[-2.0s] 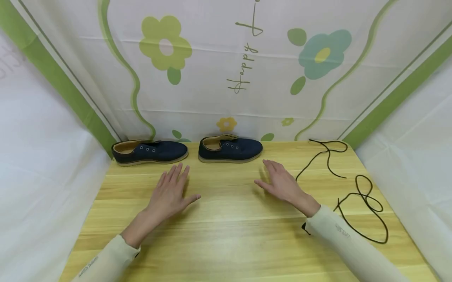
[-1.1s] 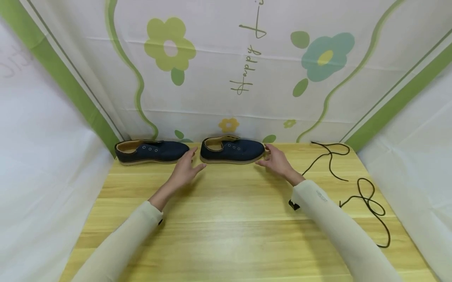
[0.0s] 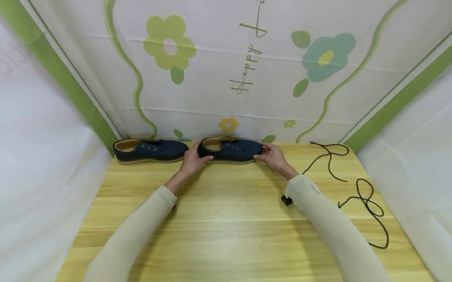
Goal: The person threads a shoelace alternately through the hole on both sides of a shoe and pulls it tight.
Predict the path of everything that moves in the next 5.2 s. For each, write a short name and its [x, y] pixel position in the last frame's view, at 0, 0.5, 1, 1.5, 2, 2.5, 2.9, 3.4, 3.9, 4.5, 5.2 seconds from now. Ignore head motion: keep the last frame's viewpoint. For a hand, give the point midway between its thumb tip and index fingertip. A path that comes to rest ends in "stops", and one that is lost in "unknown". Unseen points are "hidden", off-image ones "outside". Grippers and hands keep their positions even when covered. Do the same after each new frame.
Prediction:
navy blue shoe: [231, 150] [231, 154] [230, 167] [230, 188] [228, 197] [229, 197] [230, 197] stops
black shoelace: [366, 202] [366, 202] [366, 202] [366, 202] [366, 202] [366, 202] [366, 202] [366, 202] [366, 202] [357, 235] [360, 202]
left hand: [206, 148] [204, 152] [203, 168] [201, 189] [198, 200] [201, 197] [209, 197] [222, 198] [227, 196] [231, 197] [233, 197]
right hand: [259, 150] [259, 153] [263, 167] [263, 188] [261, 197] [265, 197] [282, 196] [311, 197] [330, 217] [338, 213] [312, 204]

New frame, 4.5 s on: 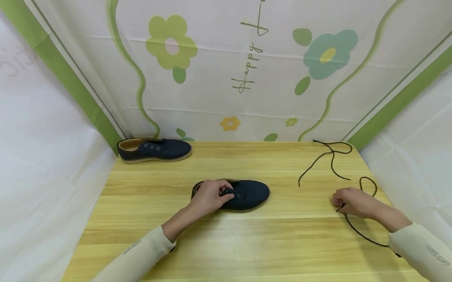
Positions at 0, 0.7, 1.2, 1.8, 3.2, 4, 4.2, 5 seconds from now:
black shoelace: [360, 233] [362, 200] [340, 196] [334, 203] stops
right hand: [341, 212] [315, 202] [283, 198] [255, 203] [240, 202] [237, 202] [238, 201] [246, 185]

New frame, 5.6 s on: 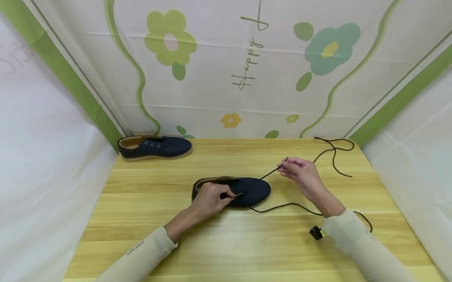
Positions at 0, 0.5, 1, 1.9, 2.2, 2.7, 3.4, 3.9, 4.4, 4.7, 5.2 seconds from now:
black shoelace: [291, 204] [275, 213] [257, 216] [248, 209] [248, 209] [247, 209] [260, 214] [265, 214] stops
left hand: [234, 199] [233, 200] [234, 199] [234, 197] [235, 194] [234, 182] [233, 178] stops
right hand: [283, 163] [312, 157] [328, 157] [343, 150] [327, 146] [287, 159] [256, 181] [245, 186] [240, 186] stops

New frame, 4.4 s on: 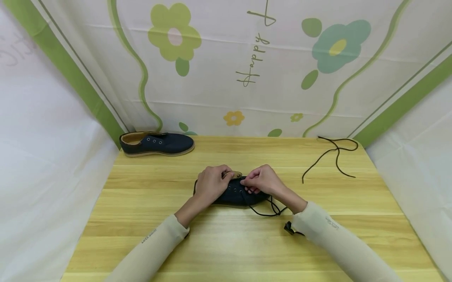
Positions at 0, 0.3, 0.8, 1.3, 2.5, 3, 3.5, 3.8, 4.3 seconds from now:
black shoelace: [268, 214] [268, 214] [268, 214] [267, 213] [267, 214] [257, 212] [254, 209] [253, 208] [249, 200]
right hand: [242, 185] [241, 185] [241, 185] [240, 182] [238, 176] [247, 160] [276, 150] [294, 150] [318, 150]

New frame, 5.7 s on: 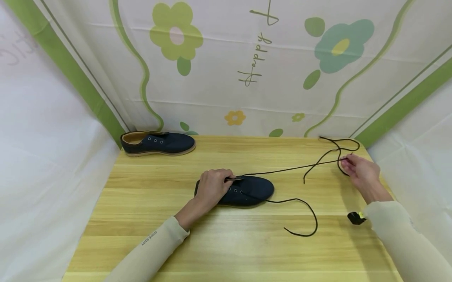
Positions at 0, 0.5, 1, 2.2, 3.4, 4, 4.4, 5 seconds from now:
black shoelace: [254, 188] [254, 189] [255, 189] [273, 202] [257, 216] stops
left hand: [235, 180] [236, 180] [236, 179] [235, 185] [234, 191] stops
right hand: [349, 154] [341, 138] [323, 135] [264, 174] [242, 199] [240, 200] stops

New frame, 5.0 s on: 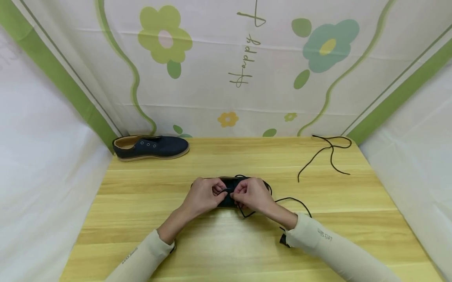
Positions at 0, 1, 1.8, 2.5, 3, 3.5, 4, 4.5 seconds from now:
black shoelace: [249, 215] [248, 215] [247, 211] [266, 201] [261, 200] [256, 199] stops
right hand: [233, 198] [229, 195] [229, 191] [243, 170] [259, 165] [279, 163] [300, 157] [314, 154]

